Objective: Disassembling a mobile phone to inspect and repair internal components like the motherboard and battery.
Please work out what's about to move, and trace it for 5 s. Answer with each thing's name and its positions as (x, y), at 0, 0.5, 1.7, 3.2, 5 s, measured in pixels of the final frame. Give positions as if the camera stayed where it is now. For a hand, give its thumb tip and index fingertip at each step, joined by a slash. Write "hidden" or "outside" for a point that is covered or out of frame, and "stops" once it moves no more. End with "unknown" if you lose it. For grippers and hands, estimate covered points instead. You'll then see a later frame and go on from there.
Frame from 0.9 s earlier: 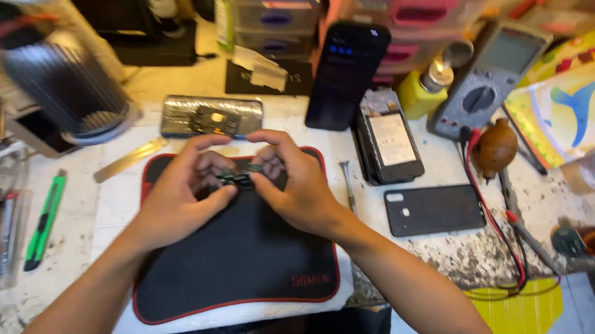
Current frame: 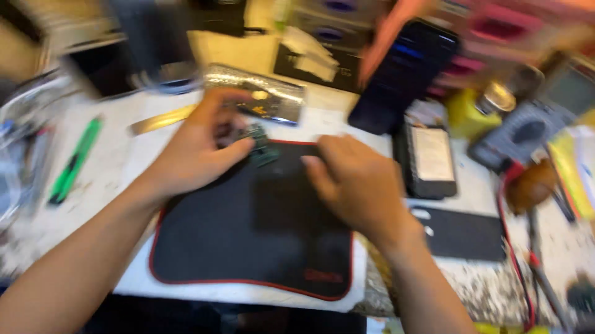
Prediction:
small phone motherboard: (259, 146) (261, 136) (278, 147) (283, 143) (265, 168)
left hand: (249, 142)/(253, 101) (244, 141)/(241, 102) (268, 165)/(268, 124) (266, 158)/(274, 162) (247, 180)/(260, 173)
right hand: (309, 162)/(317, 151) (341, 172)/(365, 173) (288, 157)/(291, 156) (290, 153)/(292, 154) unknown

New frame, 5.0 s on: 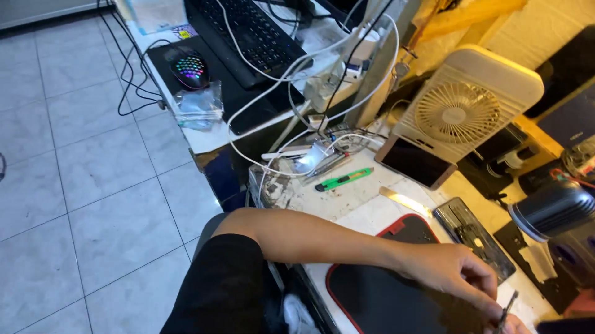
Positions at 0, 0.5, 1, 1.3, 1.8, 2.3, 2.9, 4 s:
small phone motherboard: (507, 312) (510, 312) (513, 318) (519, 308) (493, 297) (545, 317) (468, 331) (465, 330)
left hand: (493, 307)/(491, 308) (489, 311)/(485, 313) (494, 319)/(488, 318) (483, 296)/(489, 295) (487, 302)/(480, 301) (481, 295)/(477, 300) (490, 268)/(486, 277) (488, 272)/(475, 270)

